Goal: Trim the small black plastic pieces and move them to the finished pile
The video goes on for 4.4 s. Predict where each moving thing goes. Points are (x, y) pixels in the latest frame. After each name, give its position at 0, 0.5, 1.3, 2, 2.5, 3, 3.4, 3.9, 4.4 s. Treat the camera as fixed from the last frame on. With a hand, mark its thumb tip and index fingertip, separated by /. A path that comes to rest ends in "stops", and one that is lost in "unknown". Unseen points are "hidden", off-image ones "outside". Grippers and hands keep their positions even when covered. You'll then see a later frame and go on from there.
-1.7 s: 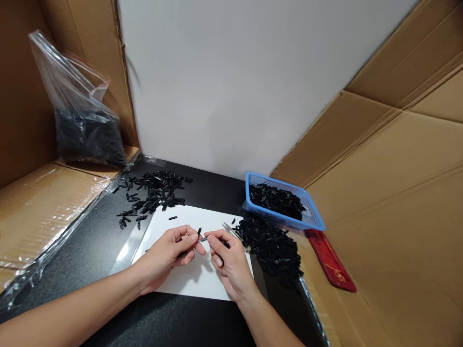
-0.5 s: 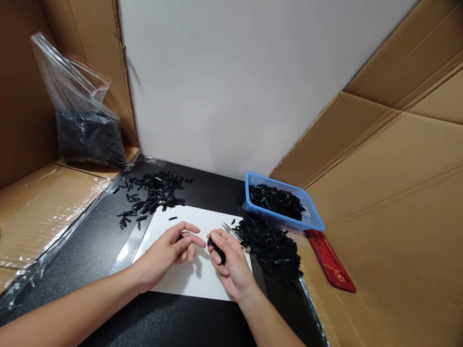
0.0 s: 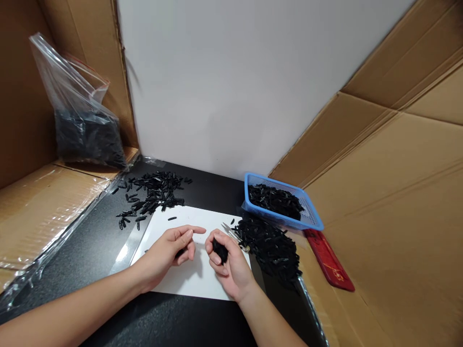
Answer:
left hand: (199, 229)/(205, 233) (207, 243)/(209, 229) (200, 235)/(202, 228) (197, 236)/(203, 226) (202, 246)/(204, 223) (200, 241)/(205, 224) (200, 245)/(205, 227) (201, 245)/(206, 229) (192, 241)/(202, 227)
right hand: (213, 234)/(213, 243) (205, 236)/(203, 239) (210, 234)/(208, 235) (209, 237)/(206, 235) (202, 239)/(201, 243) (204, 238)/(202, 240) (206, 238)/(201, 241) (203, 239)/(200, 244) (211, 233)/(210, 242)

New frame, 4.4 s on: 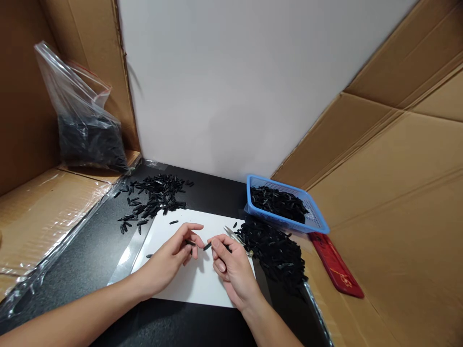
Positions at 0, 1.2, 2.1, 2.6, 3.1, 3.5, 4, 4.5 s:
left hand: (195, 246)/(205, 231) (205, 247)/(201, 251) (193, 248)/(199, 235) (203, 240)/(194, 239) (203, 241)/(194, 238) (202, 240)/(194, 239) (200, 245)/(201, 235) (202, 240)/(196, 234)
right hand: (214, 238)/(213, 247) (206, 247)/(201, 244) (211, 239)/(212, 248) (211, 241)/(209, 239) (215, 238)/(214, 246) (199, 249)/(204, 252) (208, 244)/(210, 248) (209, 246)/(211, 243)

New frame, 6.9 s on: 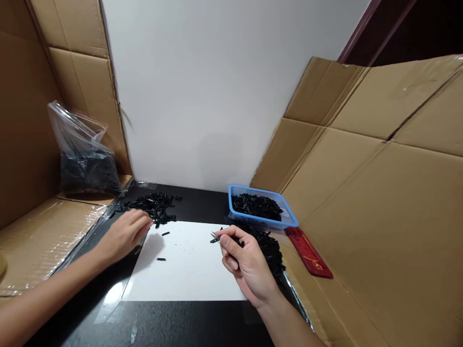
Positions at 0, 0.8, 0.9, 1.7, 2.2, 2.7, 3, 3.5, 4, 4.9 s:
handful of small black plastic pieces: (236, 243) (251, 194) (251, 195) hidden hidden hidden hidden hidden hidden hidden
handful of small black plastic pieces: hidden (156, 206) (155, 208) (172, 243) (178, 265) (181, 254) (181, 256) (179, 250) (179, 253) (182, 249)
left hand: (150, 224)/(150, 228) (162, 208)/(159, 212) (162, 209)/(156, 213) (177, 225)/(180, 232) (190, 238)/(190, 251) (193, 235)/(197, 246) (192, 235)/(196, 247) (194, 239)/(192, 252) (193, 236)/(195, 242) (196, 244)/(194, 254)
right hand: (221, 235)/(218, 236) (244, 188)/(244, 194) (246, 190)/(248, 196) (194, 226)/(184, 228) (179, 253)/(175, 257) (196, 236)/(195, 234) (197, 237)/(191, 238) (197, 238)/(195, 238) (198, 238)/(195, 238) (198, 246)/(192, 251)

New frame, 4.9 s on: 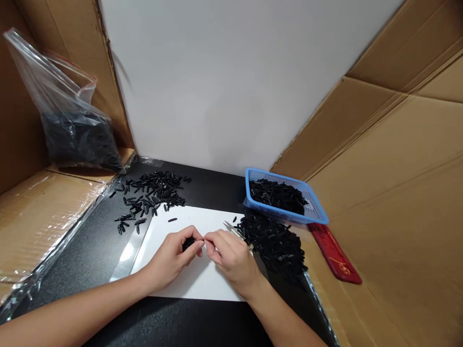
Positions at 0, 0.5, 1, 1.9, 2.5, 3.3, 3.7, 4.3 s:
handful of small black plastic pieces: (188, 244) (186, 240) (186, 246) (185, 246) (180, 237) stops
left hand: (207, 240)/(203, 250) (203, 231)/(204, 240) (201, 225)/(197, 237) (199, 228)/(203, 226) (200, 227)/(201, 230) (202, 229)/(197, 237) (204, 233)/(200, 244) (200, 235)/(196, 243)
right hand: (209, 241)/(201, 246) (207, 232)/(207, 237) (211, 230)/(207, 232) (208, 229)/(210, 238) (209, 230)/(207, 230) (225, 225)/(221, 229) (208, 232)/(206, 239) (207, 240)/(201, 243)

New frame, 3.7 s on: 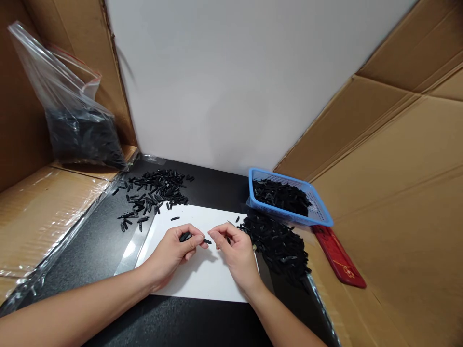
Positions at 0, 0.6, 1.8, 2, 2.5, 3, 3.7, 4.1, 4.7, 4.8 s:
left hand: (208, 233)/(203, 243) (204, 234)/(200, 242) (204, 234)/(201, 241) (203, 235)/(200, 242) (202, 236)/(200, 246) (202, 232)/(199, 242) (202, 234)/(200, 242) (200, 231)/(199, 237) (200, 239)/(201, 246) (200, 240)/(202, 247)
right hand: (211, 231)/(210, 238) (210, 240)/(204, 242) (217, 234)/(213, 237) (212, 238)/(205, 242) (210, 241)/(202, 246) (221, 234)/(217, 241) (211, 244)/(205, 251) (216, 238)/(210, 242) (215, 238)/(205, 242) (215, 239)/(205, 245)

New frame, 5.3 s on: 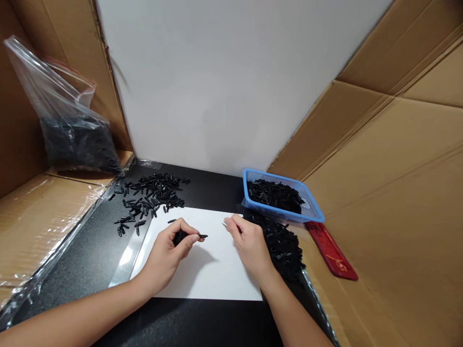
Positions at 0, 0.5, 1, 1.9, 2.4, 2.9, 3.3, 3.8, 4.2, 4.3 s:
handful of small black plastic pieces: (179, 237) (180, 238) (183, 242) (184, 252) (182, 252) (187, 253) (189, 253) (189, 243) stops
left hand: (199, 232)/(197, 239) (202, 230)/(201, 241) (203, 232)/(202, 251) (193, 225)/(205, 238) (193, 226)/(197, 244) (199, 233)/(207, 224) (200, 231)/(209, 224) (206, 239)/(209, 227) (204, 237)/(196, 237) (204, 237)/(196, 238)
right hand: (230, 220)/(225, 230) (207, 235)/(202, 232) (224, 221)/(209, 226) (204, 237)/(200, 239) (197, 245)/(193, 245) (206, 230)/(204, 237) (200, 235)/(194, 240) (207, 231)/(200, 233) (211, 227)/(205, 236) (203, 233)/(201, 240)

